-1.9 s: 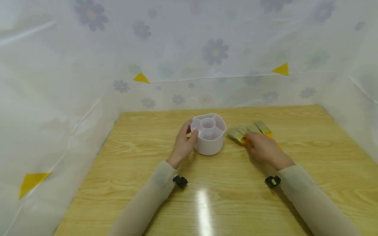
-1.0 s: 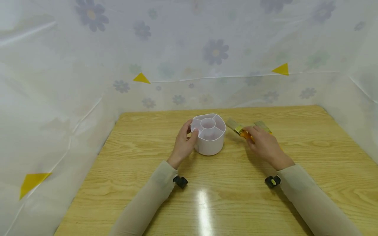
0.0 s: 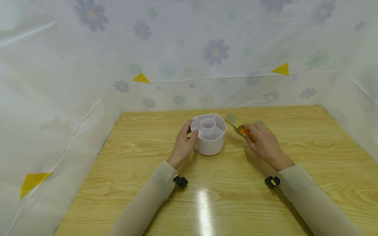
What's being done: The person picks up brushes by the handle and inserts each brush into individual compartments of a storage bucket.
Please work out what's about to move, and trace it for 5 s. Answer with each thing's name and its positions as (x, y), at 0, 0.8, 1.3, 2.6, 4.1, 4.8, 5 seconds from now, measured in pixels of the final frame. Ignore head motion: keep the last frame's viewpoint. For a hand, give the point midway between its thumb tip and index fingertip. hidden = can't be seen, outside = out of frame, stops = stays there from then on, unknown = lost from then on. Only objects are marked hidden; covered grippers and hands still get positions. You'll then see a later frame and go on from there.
paintbrush with orange handle: (242, 129) (241, 128) (240, 127) (238, 126) (231, 122) (223, 120) (220, 120)
right hand: (247, 132) (245, 130) (244, 129) (241, 129) (234, 124) (225, 122) (223, 121)

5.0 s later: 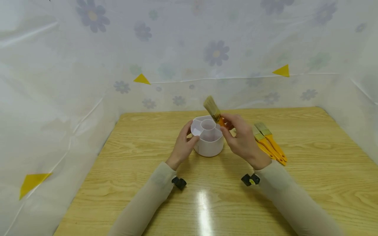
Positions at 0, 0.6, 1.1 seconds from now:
paintbrush with orange handle: (220, 121) (214, 119) (209, 118)
right hand: (222, 122) (215, 121) (211, 120)

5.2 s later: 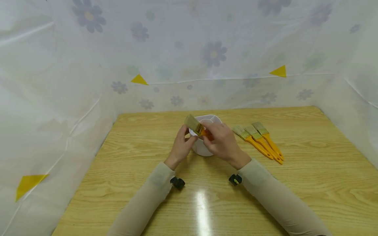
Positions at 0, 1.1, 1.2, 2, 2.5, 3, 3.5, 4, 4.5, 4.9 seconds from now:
right hand: (203, 130) (202, 132) (202, 132) (203, 133) (203, 134) (204, 134) (206, 130) (212, 125) (219, 121) (224, 117)

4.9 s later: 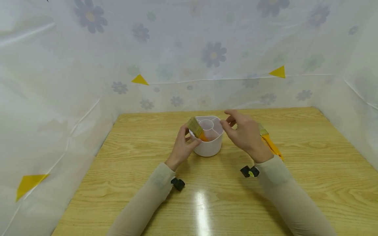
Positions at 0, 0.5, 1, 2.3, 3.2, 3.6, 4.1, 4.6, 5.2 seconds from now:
right hand: (224, 118) (229, 116) (232, 116) (240, 123) (246, 127) (248, 128) (249, 131) (249, 135) (249, 138)

